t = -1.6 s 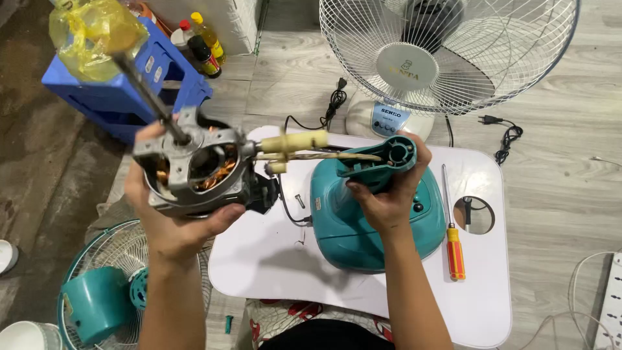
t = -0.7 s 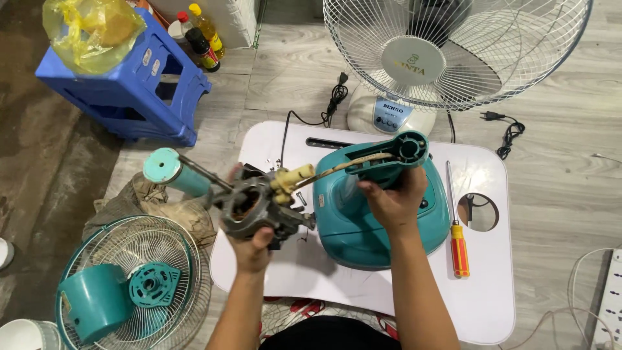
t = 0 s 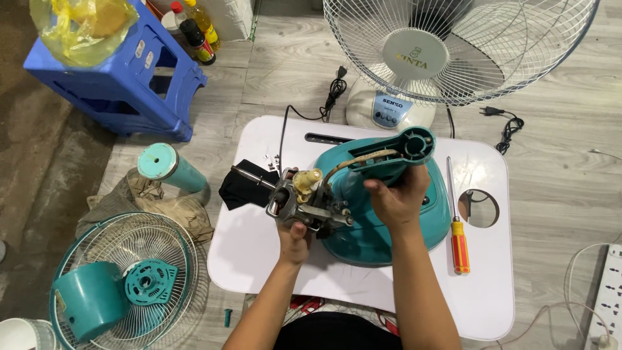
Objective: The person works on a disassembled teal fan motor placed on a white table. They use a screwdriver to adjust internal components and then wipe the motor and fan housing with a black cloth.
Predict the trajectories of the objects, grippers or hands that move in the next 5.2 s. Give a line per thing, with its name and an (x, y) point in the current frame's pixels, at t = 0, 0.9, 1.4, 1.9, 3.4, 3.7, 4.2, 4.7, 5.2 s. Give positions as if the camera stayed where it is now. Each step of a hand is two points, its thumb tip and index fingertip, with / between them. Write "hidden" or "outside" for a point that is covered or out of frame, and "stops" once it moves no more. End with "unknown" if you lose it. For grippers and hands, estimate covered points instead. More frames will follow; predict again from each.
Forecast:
grey metal fan motor with shaft: (299, 201) (309, 203) (293, 210) (283, 223) (282, 219) (285, 221) (297, 244) (306, 258) (311, 255)
left hand: (301, 220)/(298, 189) (299, 227)/(307, 195) (327, 236)/(275, 184) (321, 231)/(259, 198) (324, 239)/(264, 191) (326, 238)/(266, 191) (316, 249)/(286, 221) (300, 270)/(316, 235) (312, 270)/(333, 233)
right hand: (364, 184)/(387, 150) (368, 187)/(395, 135) (373, 191)/(400, 136) (370, 191)/(392, 137) (370, 189)/(389, 139) (371, 186)/(392, 139) (382, 228)/(443, 197) (363, 254)/(385, 238) (363, 260)/(372, 253)

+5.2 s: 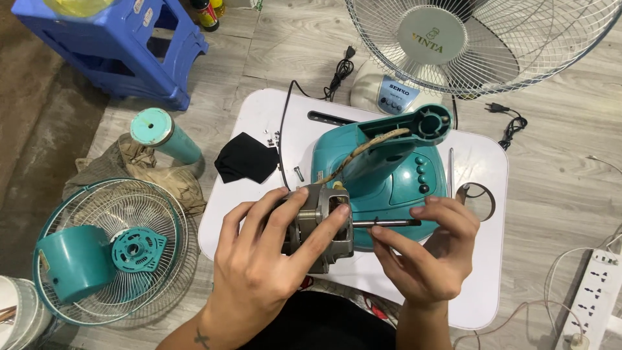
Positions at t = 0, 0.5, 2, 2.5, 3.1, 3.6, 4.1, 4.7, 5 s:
grey metal fan motor with shaft: (319, 226) (322, 224) (326, 228) (331, 228) stops
left hand: (318, 241)/(344, 204) (321, 238)/(347, 200) (323, 240)/(346, 206) (329, 241)/(358, 206) (330, 239)/(361, 204) (327, 240)/(353, 197) (322, 239)/(350, 200) (323, 235)/(351, 204) (326, 238)/(353, 208)
right hand: (368, 237)/(379, 230) (383, 230)/(381, 230) (395, 209)/(392, 210) (434, 214)/(432, 210) (387, 235)/(392, 221) (392, 229)/(394, 231) (398, 202)/(396, 200) (434, 193)/(434, 196) (448, 197)/(450, 197)

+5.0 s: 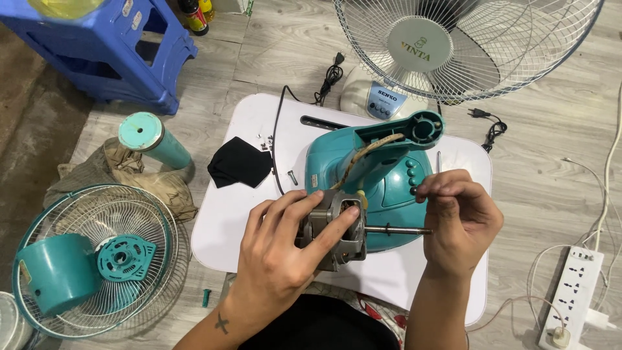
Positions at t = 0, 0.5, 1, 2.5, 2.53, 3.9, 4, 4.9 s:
grey metal fan motor with shaft: (332, 228) (324, 230) (320, 218) (298, 206) (298, 206) (313, 202) stops
left hand: (326, 238)/(353, 208) (335, 242)/(340, 237) (332, 237)/(341, 234) (298, 266)/(302, 259) (282, 261)/(288, 255) (319, 247)/(314, 239) stops
right hand: (440, 196)/(442, 196) (437, 202)/(437, 199) (411, 203)/(408, 204) (329, 272)/(325, 264) (334, 273)/(330, 266) (330, 236)/(326, 233) (330, 236)/(326, 233) (324, 236)/(322, 238)

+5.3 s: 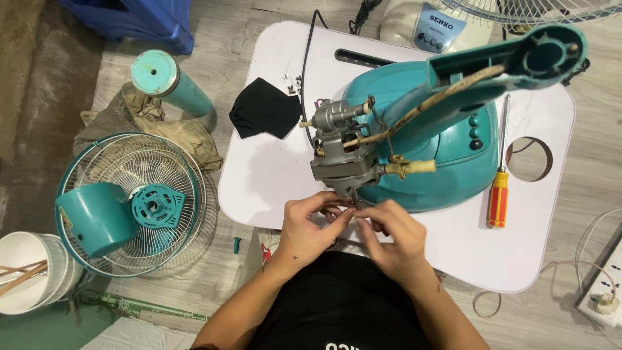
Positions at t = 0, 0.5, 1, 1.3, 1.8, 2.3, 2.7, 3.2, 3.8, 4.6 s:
grey metal fan motor with shaft: (345, 161) (343, 160) (341, 161) (340, 159) (344, 161) (346, 160) (345, 160) (344, 159) (357, 158) (347, 154)
left hand: (352, 210)/(346, 203) (352, 204)/(353, 199) (347, 200)/(348, 205) (350, 201)/(354, 214) (346, 201)/(346, 213) (341, 199)/(346, 205) (316, 206)/(320, 209) (265, 201)/(266, 204) outside (261, 195)/(269, 183)
right hand: (357, 215)/(357, 213) (357, 215)/(361, 205) (355, 220)/(350, 221) (358, 221)/(347, 237) (358, 217)/(360, 213) (365, 218)/(361, 208) (368, 214)/(351, 213) (365, 215)/(350, 217) (357, 222)/(350, 223) (349, 228)/(355, 214)

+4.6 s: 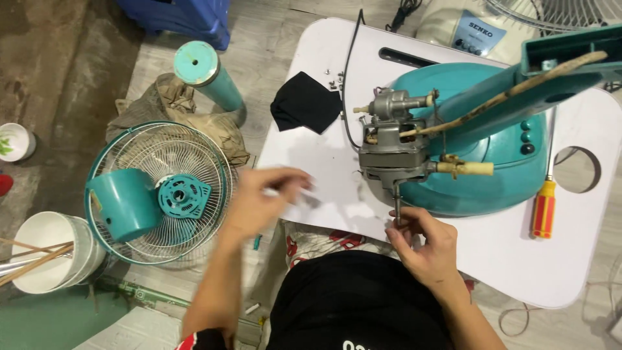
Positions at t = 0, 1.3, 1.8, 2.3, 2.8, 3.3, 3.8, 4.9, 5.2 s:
left hand: (302, 190)/(311, 178) (393, 198)/(392, 195) (391, 198)/(389, 196) (395, 203)/(391, 201) (387, 200)/(387, 199) (383, 198)/(382, 200) (395, 200)/(394, 196) (381, 201)/(381, 201) (374, 195)/(375, 196)
right hand: (389, 230)/(396, 217) (391, 222)/(392, 216) (392, 220)/(378, 226) (392, 220)/(378, 221) (393, 215)/(379, 216) (392, 216)/(379, 216) (389, 216)/(380, 215) (392, 210)/(380, 219) (386, 215)/(383, 222)

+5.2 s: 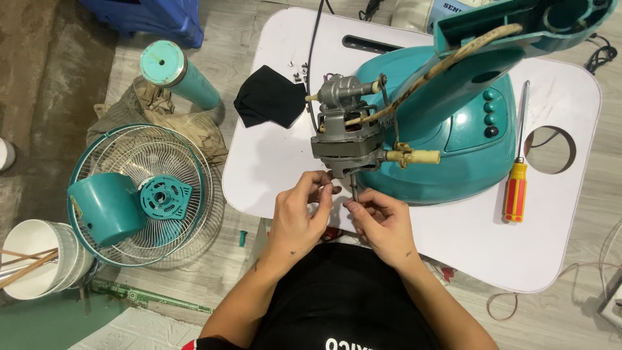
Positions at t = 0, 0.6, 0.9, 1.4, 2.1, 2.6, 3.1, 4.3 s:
left hand: (330, 185)/(332, 185) (320, 183)/(321, 187) (313, 182)/(315, 186) (302, 178)/(304, 182) (276, 169)/(279, 171) (259, 167)/(262, 169) (235, 166)/(238, 165) (271, 139)/(272, 140)
right hand: (353, 205)/(350, 212) (352, 206)/(353, 210) (356, 199)/(340, 212) (360, 199)/(346, 204) (360, 203)/(353, 213) (358, 201)/(344, 207) (365, 197)/(345, 199) (359, 201)/(361, 209)

